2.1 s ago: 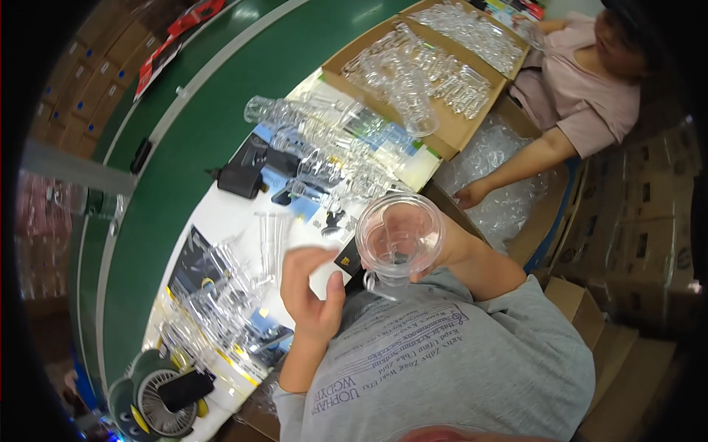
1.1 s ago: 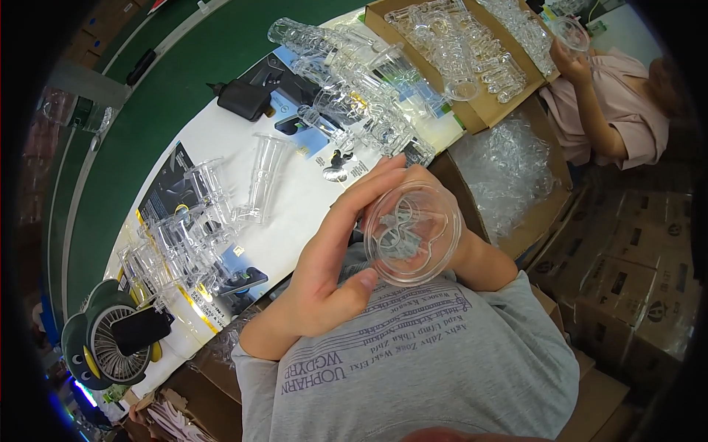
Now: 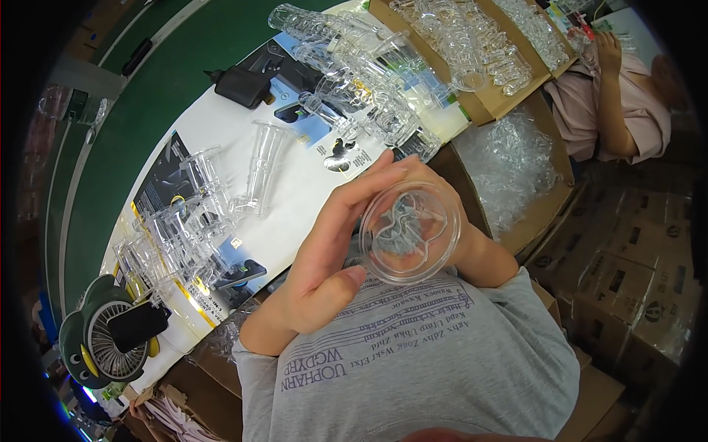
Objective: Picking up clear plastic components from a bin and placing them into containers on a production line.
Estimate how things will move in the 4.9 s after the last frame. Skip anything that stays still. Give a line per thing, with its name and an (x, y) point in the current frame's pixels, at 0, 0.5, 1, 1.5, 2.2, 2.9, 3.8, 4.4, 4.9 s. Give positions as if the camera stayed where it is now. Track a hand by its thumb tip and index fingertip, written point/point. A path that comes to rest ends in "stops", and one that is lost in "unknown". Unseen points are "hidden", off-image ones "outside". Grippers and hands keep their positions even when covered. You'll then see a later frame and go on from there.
clear plastic flared tube with inner insert: (407, 232) (400, 236) (399, 232) (394, 231) (406, 196) (398, 182) (393, 201) (360, 182) (359, 179)
left hand: (360, 282)/(395, 170) (351, 281)/(395, 179) (347, 287)/(386, 177) (347, 280)/(387, 175) (360, 226)/(361, 151) (361, 199)/(392, 178) (330, 183)/(351, 161) (324, 173)/(317, 149) (361, 199)/(332, 139)
right hand: (376, 257)/(376, 202) (372, 259)/(369, 206) (371, 258)/(371, 208) (368, 252)/(365, 201) (384, 238)/(384, 174) (386, 205)/(382, 159) (396, 229)/(363, 176) (359, 175)/(334, 145) (362, 169)/(334, 153)

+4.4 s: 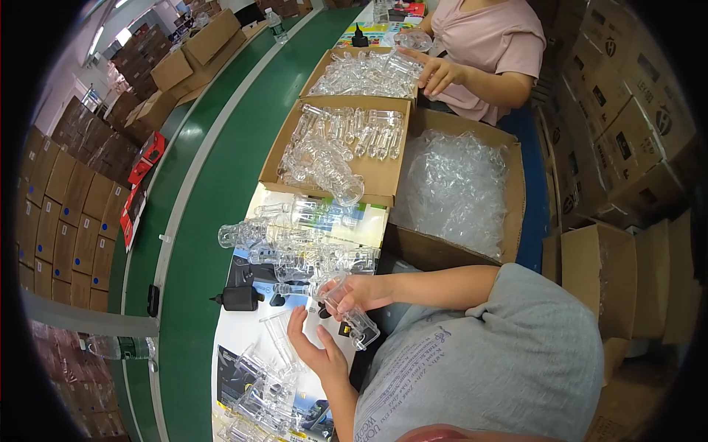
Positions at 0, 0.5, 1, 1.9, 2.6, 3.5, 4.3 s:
left hand: (318, 326)/(305, 314) (358, 321)/(311, 300) (358, 321)/(311, 299) (358, 319)/(313, 299) (361, 319)/(313, 299) (355, 322)/(310, 299) (359, 317)/(335, 300)
right hand: (340, 311)/(317, 301) (339, 307)/(320, 307) (339, 307)/(320, 306) (340, 304)/(321, 302) (341, 305)/(321, 306) (340, 307)/(321, 308) (340, 339)/(321, 303)

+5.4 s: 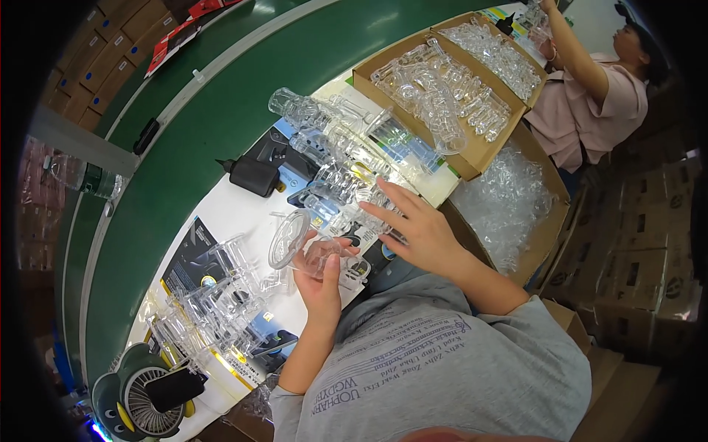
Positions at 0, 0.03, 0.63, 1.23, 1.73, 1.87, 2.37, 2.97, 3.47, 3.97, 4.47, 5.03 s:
clear plastic flared tube with inner insert: (313, 252) (314, 253) (320, 251) (330, 253) (329, 252) (330, 251) (329, 251) (325, 249) (325, 247) (323, 236) stops
clear plastic flared tube with inner insert: (402, 141) (402, 141) (402, 141) (402, 141) (402, 141) (397, 142) (411, 142) (397, 143) (394, 134) (280, 51) (325, 89) (346, 92)
left hand: (335, 254)/(314, 228) (336, 254)/(316, 229) (345, 254)/(318, 228) (355, 260)/(331, 231) (354, 259)/(331, 230) (355, 259)/(332, 230) (352, 257)/(330, 228) (352, 257)/(329, 229) (350, 252)/(329, 224) stops
right hand: (389, 233)/(369, 201) (387, 235)/(366, 203) (392, 228)/(380, 198) (411, 184)/(402, 164) (406, 183)/(400, 162) (411, 178)/(402, 161) (445, 181)/(444, 160) (448, 166)/(424, 149) (442, 160)/(423, 149) (301, 103)/(308, 89) (334, 124)/(341, 114) (370, 96)/(366, 96)

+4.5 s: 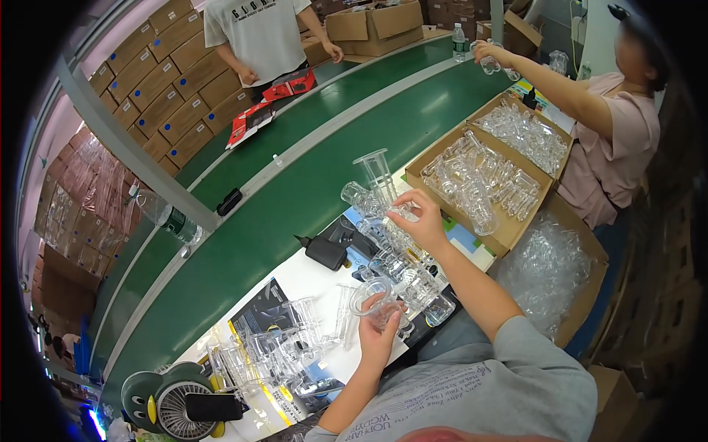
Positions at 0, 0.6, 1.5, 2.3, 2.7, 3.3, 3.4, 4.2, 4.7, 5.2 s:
clear plastic flared tube with inner insert: (384, 186) (402, 187) (404, 189) (422, 173) (417, 179) (417, 175) stops
right hand: (391, 215)/(396, 207) (420, 190)/(417, 191) (422, 189)/(420, 191) (412, 198)/(421, 184) (403, 206)/(421, 190) (403, 204)/(421, 191) (403, 204)/(421, 191) (403, 204)/(421, 191) (405, 204)/(421, 191) (408, 202)/(422, 191)

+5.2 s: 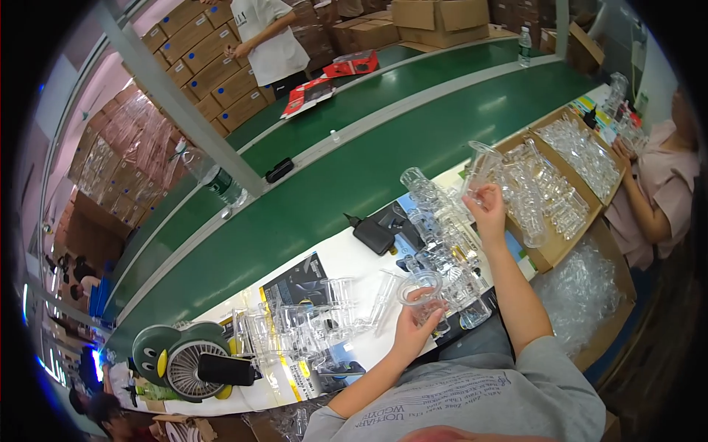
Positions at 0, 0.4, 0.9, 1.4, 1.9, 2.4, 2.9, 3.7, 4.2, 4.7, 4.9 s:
clear plastic flared tube with inner insert: (424, 296) (429, 293) (438, 302) (454, 302) (457, 300) stops
clear plastic flared tube with inner insert: (479, 172) (479, 174) (497, 188) (489, 184) (487, 180) (485, 179) (486, 181) (486, 182) (489, 180) stops
left hand: (439, 312)/(430, 288) (441, 308)/(433, 287) (455, 313)/(439, 287) (461, 316)/(451, 290) stops
right hand: (464, 199)/(478, 191) (471, 194)/(480, 186) (474, 195)/(493, 175) (468, 199)/(479, 181) stops

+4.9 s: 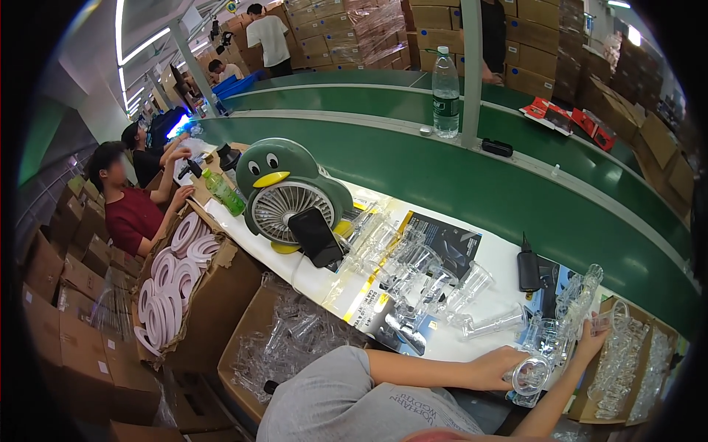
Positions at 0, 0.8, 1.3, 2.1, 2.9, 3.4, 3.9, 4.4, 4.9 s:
clear plastic flared tube with inner insert: (528, 376) (528, 376) (527, 378) (482, 308) (478, 339) stops
clear plastic flared tube with inner insert: (607, 322) (608, 320) (610, 324) (584, 355) (560, 349) (560, 349) (566, 359) (562, 350) (563, 350)
left hand: (518, 389)/(531, 367) (518, 390)/(531, 366) (516, 392)/(528, 370) (492, 328)/(502, 297) (482, 350)/(495, 327) stops
right hand: (588, 321)/(600, 315) (588, 321)/(602, 315) (588, 325)/(603, 319) (559, 360)/(582, 351) (542, 352)/(565, 350) (542, 352)/(565, 350) (548, 356)/(568, 354) stops

